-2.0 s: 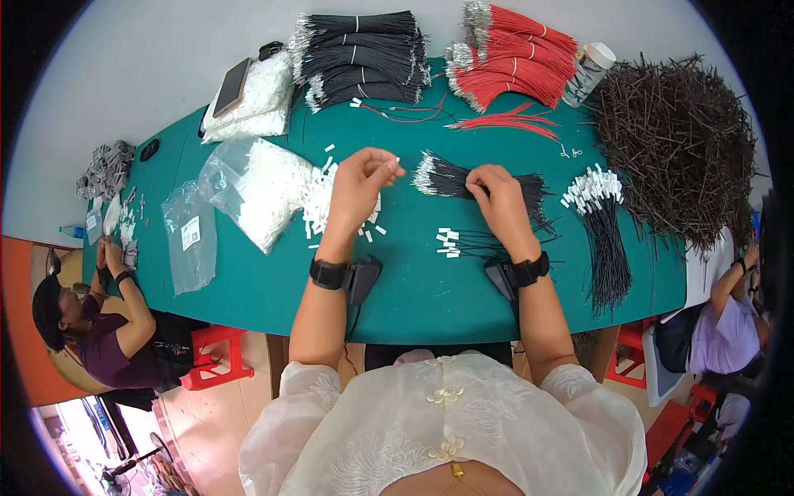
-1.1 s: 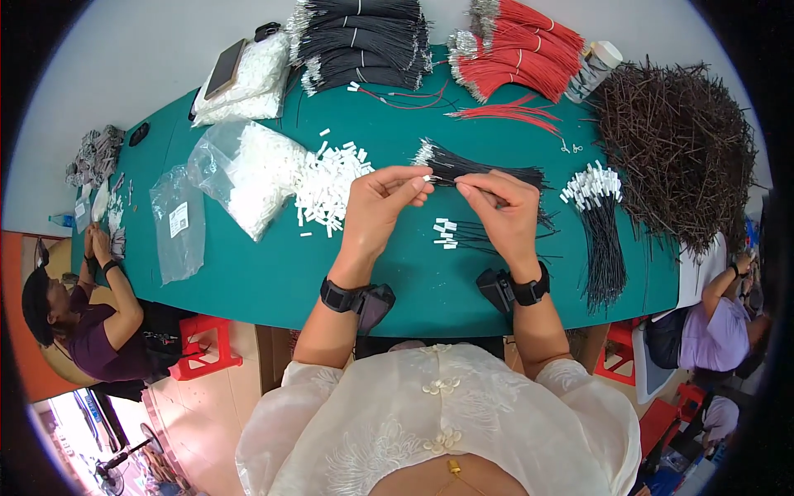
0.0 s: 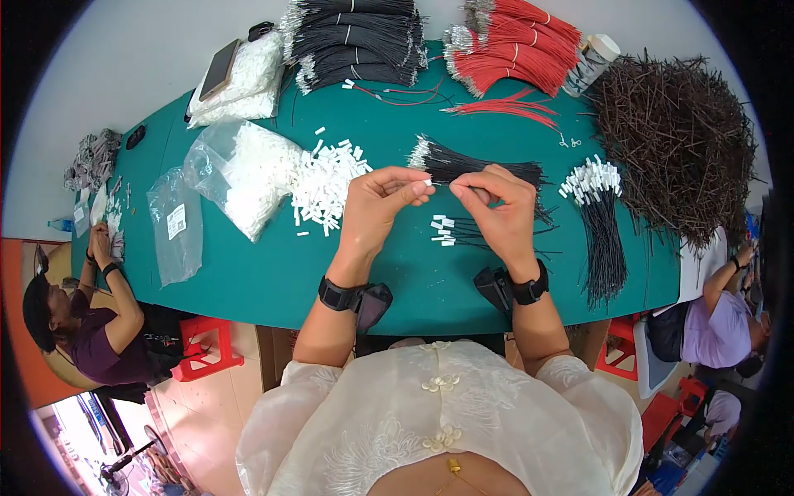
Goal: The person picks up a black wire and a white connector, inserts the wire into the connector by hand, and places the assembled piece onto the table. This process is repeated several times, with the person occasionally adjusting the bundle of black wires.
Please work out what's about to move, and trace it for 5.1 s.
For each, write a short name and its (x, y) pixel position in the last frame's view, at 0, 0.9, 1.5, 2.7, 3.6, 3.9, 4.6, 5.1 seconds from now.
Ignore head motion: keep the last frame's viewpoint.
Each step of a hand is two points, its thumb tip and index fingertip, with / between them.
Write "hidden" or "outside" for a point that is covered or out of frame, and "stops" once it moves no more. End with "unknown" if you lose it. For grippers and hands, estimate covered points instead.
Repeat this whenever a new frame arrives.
black wire: hidden hidden hidden (475, 178) (479, 190) (478, 197) stops
left hand: (423, 184)/(425, 174) (430, 189)/(431, 181) (431, 187)/(434, 180) (367, 174)/(358, 164) (385, 176)/(419, 178) (391, 181)/(424, 181) (393, 184)/(425, 180) (397, 186)/(423, 183)

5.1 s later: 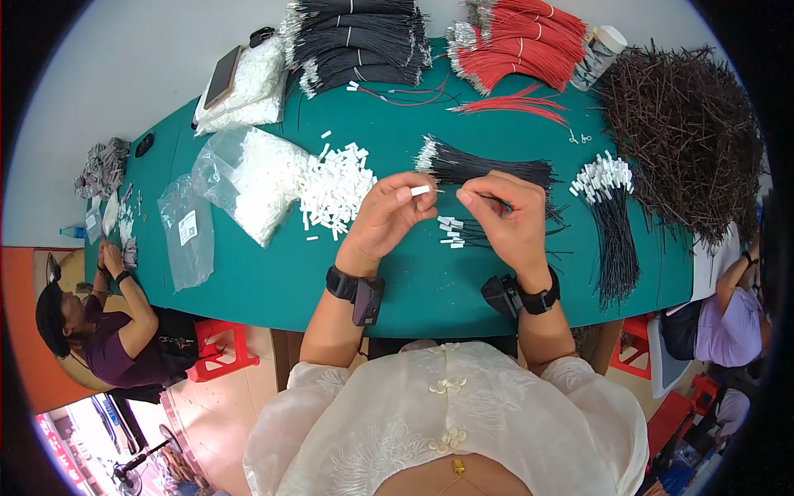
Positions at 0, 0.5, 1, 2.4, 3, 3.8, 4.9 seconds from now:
white connector: (419, 190) (430, 190) (433, 188) (439, 186) hidden hidden hidden
left hand: (402, 191)/(429, 186) (417, 188)/(434, 188) (429, 192)/(435, 185) (429, 183)/(436, 181) (417, 190)/(411, 180) (368, 154)/(361, 148) (373, 168)/(376, 161)
right hand: (461, 195)/(467, 191) (461, 193)/(467, 191) (458, 196)/(461, 189) (457, 189)/(457, 183) (479, 200)/(482, 191) (474, 176)/(477, 172) (460, 182)/(460, 176)

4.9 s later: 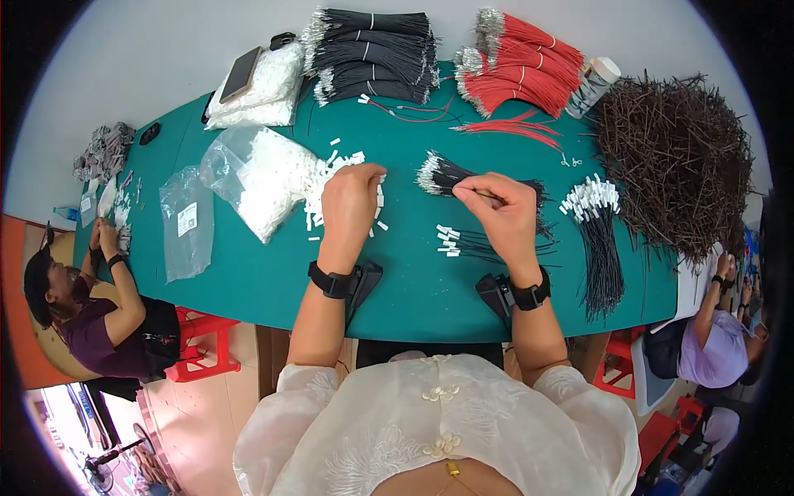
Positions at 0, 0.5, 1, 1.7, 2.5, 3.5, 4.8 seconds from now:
white connector: hidden (391, 181) (420, 194) (422, 198) (424, 205) (427, 212) hidden
black wire: (489, 196) (487, 206) (488, 202) (495, 207) (486, 216) (486, 222) (481, 225)
left hand: (379, 176)/(382, 170) (384, 181)/(386, 170) (416, 195)/(428, 185) (428, 189)/(436, 182) (408, 199)/(419, 197) (413, 204)/(420, 206) unknown
right hand: (460, 192)/(461, 187) (460, 197)/(462, 191) (463, 196)/(464, 192) (466, 198)/(468, 193) (458, 209)/(461, 205) (454, 213)/(459, 209) (444, 215)/(448, 210)

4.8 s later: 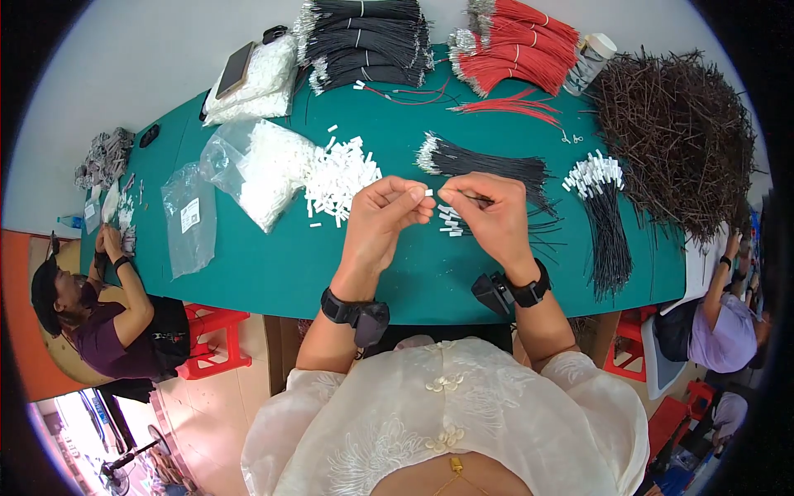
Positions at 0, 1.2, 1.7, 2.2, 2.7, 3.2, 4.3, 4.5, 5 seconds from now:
black wire: (480, 201) (488, 247) stops
white connector: hidden hidden hidden (428, 160) (432, 165) (429, 170) (433, 185) (435, 186) (456, 214)
black wire: hidden hidden (481, 166) (491, 169) (492, 173) (490, 183) (483, 196) (484, 196) (502, 220)
right hand: (443, 194)/(447, 188) (475, 206)/(477, 199) (472, 167)/(476, 162) (469, 166)/(471, 164) (468, 170)/(470, 164) (465, 177)/(465, 169) (451, 186)/(451, 177) (451, 187)/(452, 179) (475, 207)/(475, 200)

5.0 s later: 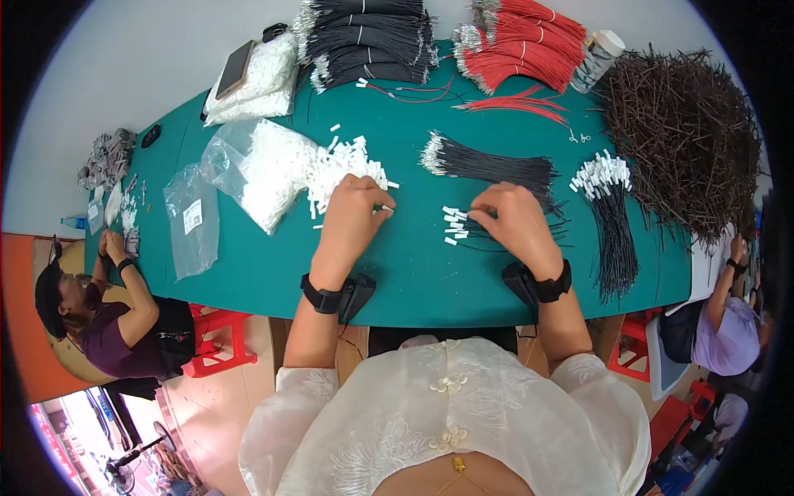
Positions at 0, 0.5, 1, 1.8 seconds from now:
white connector: (386, 208) (399, 196) (425, 187) (431, 184)
black wire: hidden (490, 167) (499, 168) (499, 196)
left hand: (383, 212)/(389, 201) (395, 205)/(396, 194) (418, 182)/(424, 177) (418, 181)/(420, 183)
right hand: (480, 208)/(481, 202) (481, 170)/(484, 164) (488, 167)/(489, 169) (471, 196)/(474, 189)

